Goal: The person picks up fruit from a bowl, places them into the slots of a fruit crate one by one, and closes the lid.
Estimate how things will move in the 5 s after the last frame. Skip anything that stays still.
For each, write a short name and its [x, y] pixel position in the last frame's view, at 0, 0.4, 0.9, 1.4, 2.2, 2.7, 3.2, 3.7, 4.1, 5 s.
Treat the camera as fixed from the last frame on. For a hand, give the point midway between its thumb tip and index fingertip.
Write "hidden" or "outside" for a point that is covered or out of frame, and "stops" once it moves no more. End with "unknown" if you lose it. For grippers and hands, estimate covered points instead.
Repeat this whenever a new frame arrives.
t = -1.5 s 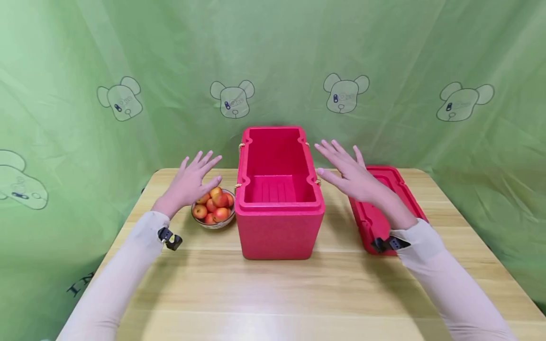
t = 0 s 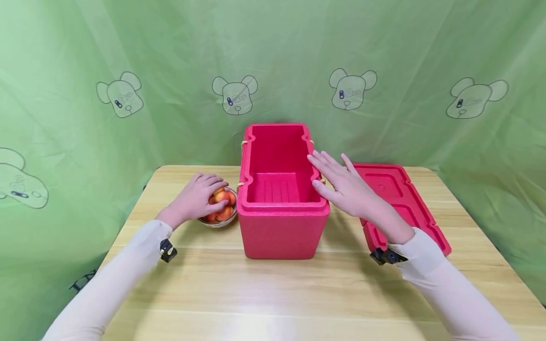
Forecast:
small red-orange fruit: [222, 197] [222, 197] [221, 196] [220, 194] [217, 178] [224, 157] [239, 140] [287, 108] [300, 110] [296, 124]
left hand: [241, 193] [240, 194] [239, 196] [238, 195] [235, 177] [241, 158] [257, 140] [302, 110] [315, 113] [313, 125]

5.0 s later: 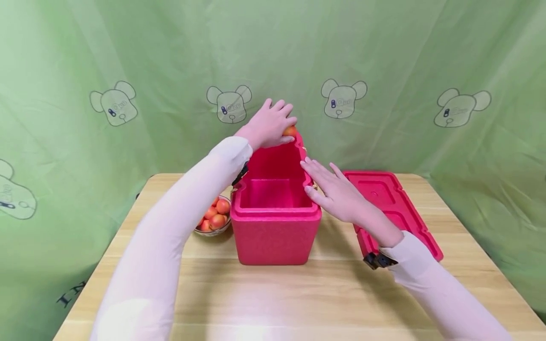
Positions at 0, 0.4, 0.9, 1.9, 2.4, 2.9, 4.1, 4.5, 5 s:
small red-orange fruit: [289, 132] [287, 134] [284, 139] [279, 179] stops
left hand: [306, 133] [305, 135] [301, 139] [300, 139] [291, 131] [256, 149] [224, 193] [225, 197] [226, 199]

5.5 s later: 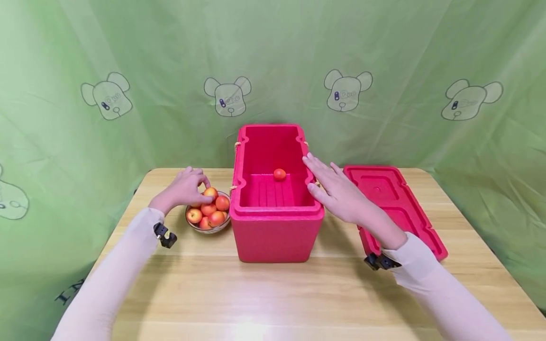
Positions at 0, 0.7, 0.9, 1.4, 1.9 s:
small yellow-red fruit: [211, 194] [207, 187] [205, 184] [209, 167] [230, 133]
left hand: [225, 195] [221, 188] [220, 185] [223, 168] [244, 135]

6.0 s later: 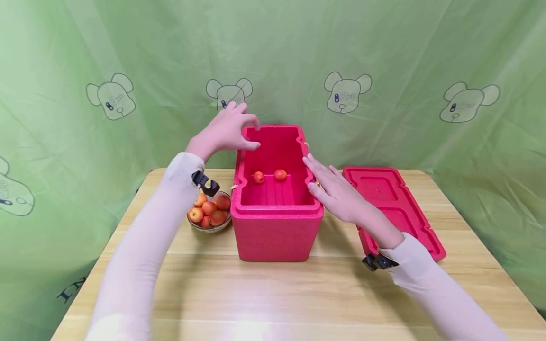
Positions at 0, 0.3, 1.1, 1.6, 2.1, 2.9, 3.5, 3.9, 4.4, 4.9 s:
small yellow-orange fruit: [200, 200] [200, 200] [200, 200] [200, 200] [200, 200] [201, 199] [203, 198] [202, 197] [203, 192] [207, 182]
left hand: [272, 139] [255, 143] [222, 175] [216, 185] [216, 194] [215, 200] [217, 201] [215, 199] [217, 192] [220, 183]

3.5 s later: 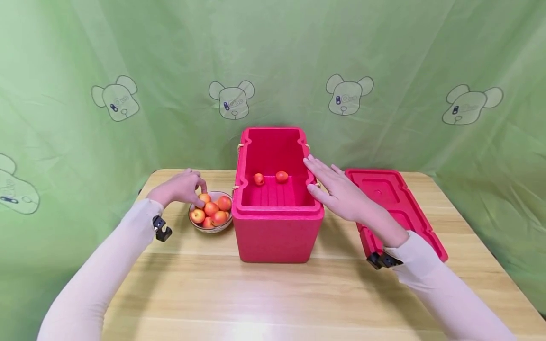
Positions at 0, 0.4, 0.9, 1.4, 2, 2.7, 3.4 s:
small yellow-orange fruit: [205, 199] [204, 197] [205, 192] [209, 182] [211, 165] [255, 129] [290, 136]
left hand: [218, 201] [216, 199] [218, 193] [221, 184] [223, 166] [267, 131] [301, 138]

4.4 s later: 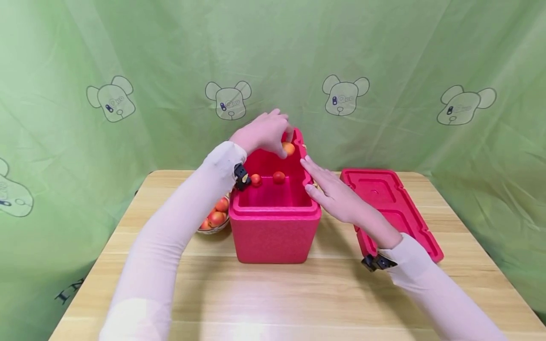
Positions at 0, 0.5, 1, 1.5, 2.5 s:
small yellow-orange fruit: [288, 149] [287, 151] [275, 191] stops
left hand: [300, 150] [299, 151] [300, 151] [300, 150] [260, 147]

